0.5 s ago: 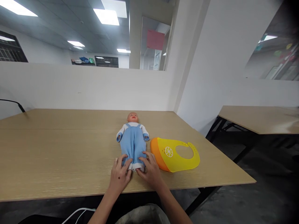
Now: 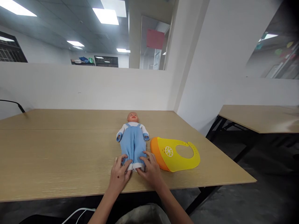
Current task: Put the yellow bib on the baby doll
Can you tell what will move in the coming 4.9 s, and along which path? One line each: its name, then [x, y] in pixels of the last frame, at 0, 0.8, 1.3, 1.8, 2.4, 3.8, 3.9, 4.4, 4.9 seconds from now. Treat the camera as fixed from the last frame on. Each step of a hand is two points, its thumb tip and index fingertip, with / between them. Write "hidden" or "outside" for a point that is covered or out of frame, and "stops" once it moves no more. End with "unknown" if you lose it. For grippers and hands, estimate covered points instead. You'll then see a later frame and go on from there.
yellow bib with orange pocket: [171, 154] [171, 154] [171, 154] [171, 154] [171, 154] [170, 153] [170, 153] [174, 158] [149, 162]
left hand: [127, 166]/[132, 161] [128, 166]/[132, 161] [127, 166]/[133, 159] [128, 166]/[134, 160] [127, 167]/[131, 158] [125, 167]/[120, 156] [127, 166]/[121, 156] [123, 162]/[125, 158] [112, 147]/[124, 155]
right hand: [139, 167]/[140, 159] [139, 166]/[141, 160] [139, 166]/[140, 160] [137, 167]/[138, 164] [151, 165]/[151, 159] [187, 154]/[187, 150] [186, 149]/[186, 146] [173, 121]/[171, 121] [160, 124]/[155, 122]

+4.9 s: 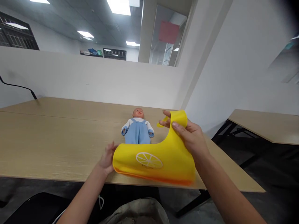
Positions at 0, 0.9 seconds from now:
yellow bib with orange pocket: [156, 159] [139, 125]
left hand: [119, 141]/[130, 149] [133, 112]/[132, 115]
right hand: [172, 122]/[166, 120] [148, 110]/[147, 111]

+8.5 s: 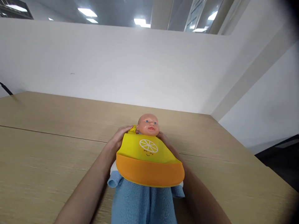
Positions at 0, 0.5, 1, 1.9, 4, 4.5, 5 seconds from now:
yellow bib with orange pocket: [149, 156] [149, 155] [149, 155] [147, 157] [147, 157] [145, 172] [145, 172]
baby doll in blue overalls: [146, 185] [146, 185] [146, 185] [146, 188] [141, 207] stops
left hand: [135, 127]/[136, 127] [134, 130]/[132, 131] [136, 129]/[134, 129] [136, 132]/[137, 133] [118, 158]/[122, 152] [115, 182]/[118, 163] [116, 174]/[118, 160]

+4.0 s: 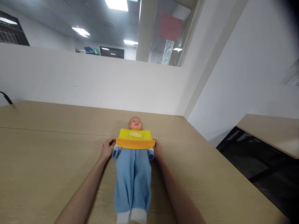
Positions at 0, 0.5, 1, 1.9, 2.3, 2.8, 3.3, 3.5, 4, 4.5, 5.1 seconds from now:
left hand: [117, 142]/[119, 140] [117, 152]/[117, 144] [117, 149]/[117, 143] [108, 202]/[117, 185] [118, 210]/[129, 197] [119, 210]/[129, 200] [119, 213]/[129, 201] [120, 213]/[129, 201] [119, 213]/[129, 201] [125, 216]/[130, 206] [124, 223]/[132, 217]
right hand: [150, 144]/[148, 142] [150, 155]/[149, 148] [149, 152]/[147, 147] [156, 195]/[153, 182] [138, 212]/[133, 202] [136, 209]/[134, 206] [136, 215]/[133, 209] [135, 215]/[132, 201] [137, 216]/[130, 206] [137, 217]/[130, 212] [138, 213]/[132, 206]

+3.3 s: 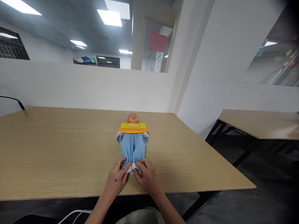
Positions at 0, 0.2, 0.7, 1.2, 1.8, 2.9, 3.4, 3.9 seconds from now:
left hand: [126, 169]/[132, 162] [127, 169]/[132, 163] [126, 169]/[132, 162] [130, 169]/[133, 163] [130, 170]/[135, 167] [127, 172]/[130, 171] [116, 145]/[116, 143] [121, 136]/[121, 132]
right hand: [137, 168]/[135, 165] [136, 169]/[134, 161] [138, 167]/[133, 163] [138, 167]/[133, 165] [138, 168]/[134, 163] [138, 172]/[135, 172] [148, 146]/[148, 145] [144, 138]/[144, 134]

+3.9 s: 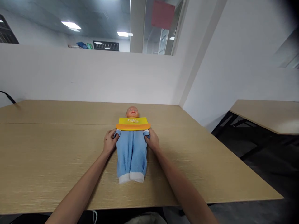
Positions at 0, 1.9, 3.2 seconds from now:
yellow bib with orange pocket: [133, 123] [134, 125] [135, 142]
baby doll in blue overalls: [132, 140] [133, 136] [133, 162]
left hand: [118, 133]/[119, 129] [126, 113]/[128, 116] [126, 123]/[129, 124]
right hand: [146, 135]/[146, 130] [139, 116]/[137, 117] unknown

